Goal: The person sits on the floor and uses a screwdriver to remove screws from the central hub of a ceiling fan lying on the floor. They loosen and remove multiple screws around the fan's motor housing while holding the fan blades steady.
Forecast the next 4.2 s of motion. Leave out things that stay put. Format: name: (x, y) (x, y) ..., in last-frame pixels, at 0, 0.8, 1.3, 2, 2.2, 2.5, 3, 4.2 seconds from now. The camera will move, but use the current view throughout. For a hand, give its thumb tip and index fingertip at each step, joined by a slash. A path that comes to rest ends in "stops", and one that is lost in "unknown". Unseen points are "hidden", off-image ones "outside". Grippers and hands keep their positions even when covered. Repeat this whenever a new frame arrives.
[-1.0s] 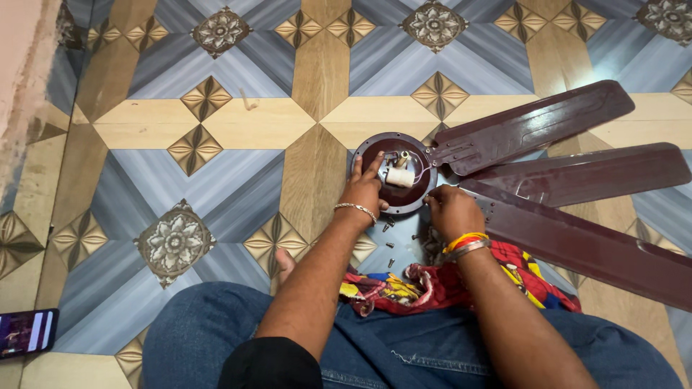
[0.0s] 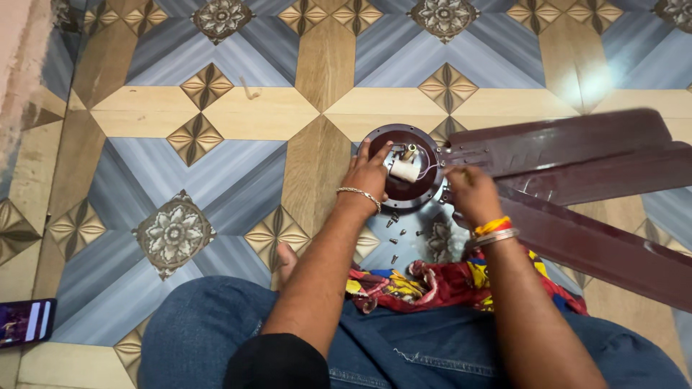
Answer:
yellow-handled screwdriver: hidden (486, 171) (481, 161) (468, 162) stops
left hand: (380, 196)/(379, 181) (396, 201)/(377, 142) stops
right hand: (447, 172)/(446, 173) (495, 149)/(508, 139) (485, 157)/(501, 142) (462, 160)/(471, 149) (470, 159)/(469, 150) (461, 162)/(465, 148) (458, 164)/(465, 151) (469, 159)/(471, 142)

